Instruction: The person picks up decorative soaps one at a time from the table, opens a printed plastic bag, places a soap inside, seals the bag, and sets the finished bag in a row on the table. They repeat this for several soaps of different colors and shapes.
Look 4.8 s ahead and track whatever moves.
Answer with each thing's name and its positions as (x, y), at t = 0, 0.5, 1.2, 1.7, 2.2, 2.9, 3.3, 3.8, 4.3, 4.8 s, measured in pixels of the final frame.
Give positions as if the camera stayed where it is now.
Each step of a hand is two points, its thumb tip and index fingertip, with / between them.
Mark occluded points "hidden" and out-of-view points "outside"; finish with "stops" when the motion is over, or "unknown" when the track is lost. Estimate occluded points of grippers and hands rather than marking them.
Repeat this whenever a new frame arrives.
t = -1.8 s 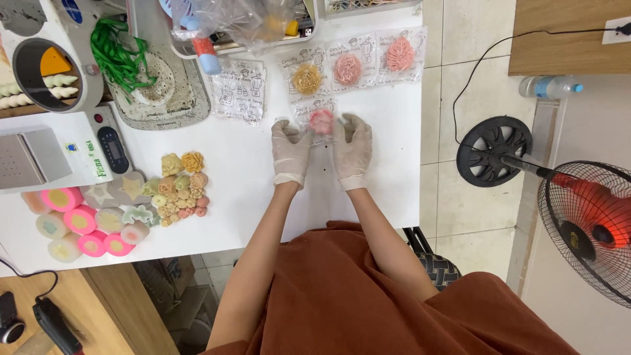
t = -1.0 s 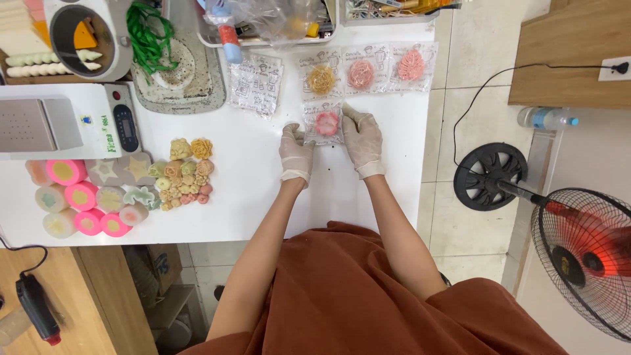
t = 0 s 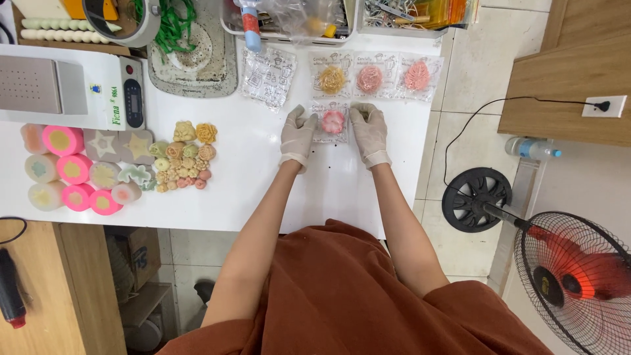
pink flower soap in printed bag: (332, 122) (333, 126) (335, 128) (333, 129) (332, 133) (330, 135) (331, 140) (334, 147) (338, 136) (335, 124)
left hand: (315, 117)/(303, 108) (320, 113)/(314, 116) (323, 118)/(317, 111) (323, 117)/(313, 101) (319, 122)/(313, 98) (317, 128)/(316, 104) (318, 130)/(322, 111) (320, 129)/(320, 125) (322, 117)/(321, 116) (319, 103)/(312, 107)
right hand: (352, 110)/(355, 107) (347, 117)/(356, 108) (351, 121)/(360, 112) (347, 122)/(359, 106) (349, 122)/(358, 104) (345, 122)/(349, 99) (345, 125)/(348, 105) (349, 130)/(349, 126) (350, 114)/(352, 117) (347, 102)/(355, 107)

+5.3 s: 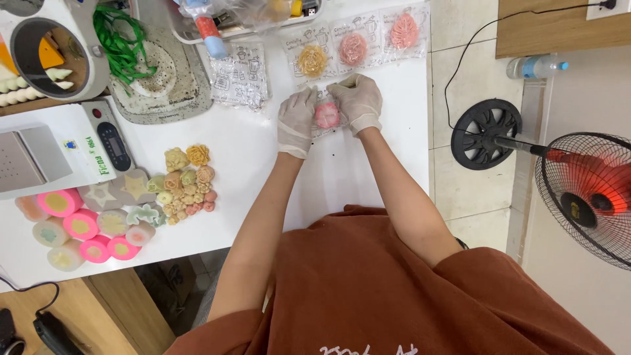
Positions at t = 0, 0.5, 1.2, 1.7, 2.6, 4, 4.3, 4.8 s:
pink flower soap in printed bag: (326, 115) (327, 120) (332, 127) (332, 116) (305, 123) stops
printed plastic bag: (239, 76) (239, 76) (239, 76) (239, 76) (234, 79) outside outside outside
left hand: (308, 109)/(312, 87) (301, 125)/(310, 96) (328, 135)/(315, 86) (319, 155)/(293, 116) (295, 204)/(260, 177) (64, 278)/(38, 229) (57, 334)/(8, 286) (81, 330)/(92, 294)
right hand: (330, 88)/(339, 92) (332, 88)/(345, 96) (333, 141)/(338, 97) (332, 123)/(337, 85) (261, 97)/(242, 68) (45, 320)/outside (62, 317)/(5, 325) (77, 317)/(39, 330)

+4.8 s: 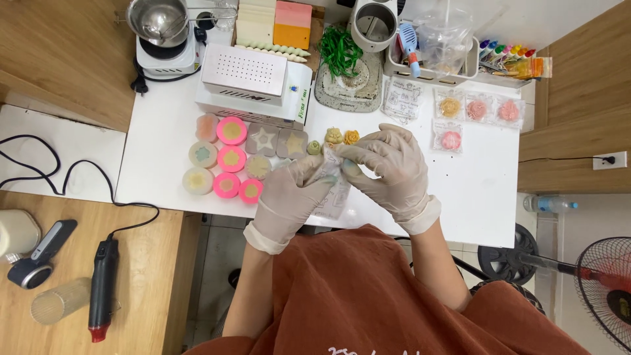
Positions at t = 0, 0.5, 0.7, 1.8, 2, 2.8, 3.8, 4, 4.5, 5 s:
printed plastic bag: (330, 183) (308, 152) (314, 154) (313, 159) (319, 160) (358, 172) (321, 167) (327, 156) (388, 120) (448, 107)
yellow rose soap: (351, 137) (351, 137) (351, 137) (351, 137) (351, 137) (351, 137) (352, 133) (370, 118) (412, 157) (458, 154)
left hand: (335, 176)/(336, 162) (326, 157)/(291, 133) (341, 164)/(304, 132) (312, 159)/(291, 122) (315, 165)/(298, 124) (335, 155)/(340, 156) (296, 156)/(315, 151) (300, 145)/(320, 139) (366, 99)/(373, 84) (430, 79)/(441, 57)
right hand: (345, 161)/(341, 149) (344, 158)/(344, 151) (343, 167)/(341, 154) (329, 170)/(337, 154) (337, 169)/(340, 153) (372, 173)/(376, 172) (356, 140)/(347, 122) (370, 128)/(371, 106) (413, 172)/(419, 137) (461, 172)/(469, 133)

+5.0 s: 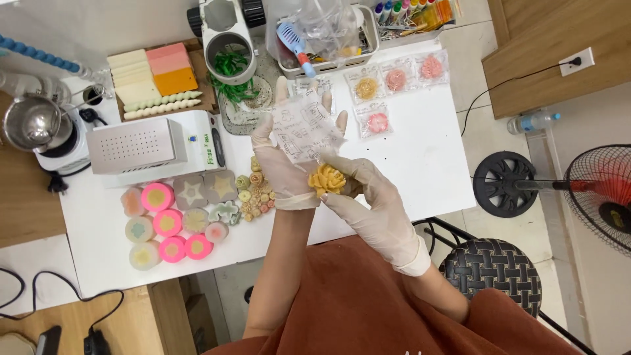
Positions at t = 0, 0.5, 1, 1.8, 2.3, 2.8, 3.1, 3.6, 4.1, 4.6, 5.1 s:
printed plastic bag: (307, 128) (331, 114) (361, 116) (327, 128) (267, 173) (254, 211) (266, 208) (304, 222) (347, 212) (383, 172) (408, 162)
yellow rose soap: (326, 178) (356, 160) (371, 158) (329, 133) (265, 168) hidden hidden hidden hidden (383, 167) (403, 164)
left hand: (267, 116)/(282, 78) (295, 95)/(318, 53) (322, 89)/(352, 52) (303, 118)/(316, 70) (250, 161)/(285, 134) (226, 224)/(228, 176) (251, 198)/(253, 192) (273, 203)/(279, 195) (321, 206)/(330, 191) (370, 194)/(361, 193) (391, 164)/(389, 151)
right hand: (326, 202)/(325, 157) (346, 174)/(372, 137) (360, 181)/(395, 150) (325, 191)/(345, 156) (311, 189)/(307, 159) (283, 200)/(280, 186) (284, 193)/(288, 164) (330, 195)/(324, 188) (370, 202)/(365, 196) (412, 174)/(415, 174) (408, 139)/(401, 142)

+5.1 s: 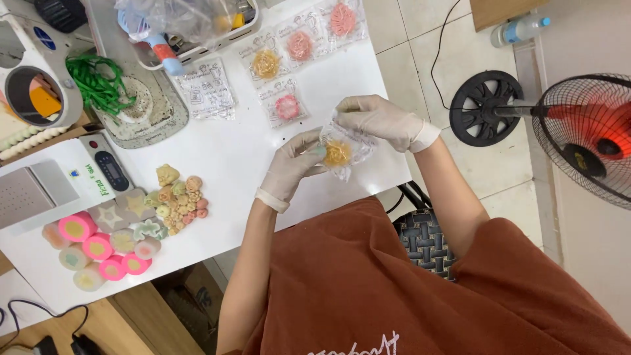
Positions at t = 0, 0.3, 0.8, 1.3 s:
printed plastic bag: (344, 149) (328, 128) (317, 108) (314, 96)
yellow rose soap: (336, 153) (326, 133) (318, 111) (316, 99)
left hand: (320, 155)/(323, 133) (313, 139)/(312, 129) (314, 125)/(304, 122) (318, 135)/(305, 137)
right hand: (338, 121)/(333, 122) (340, 109)/(333, 95) (327, 105)/(330, 87) (324, 93)/(334, 76)

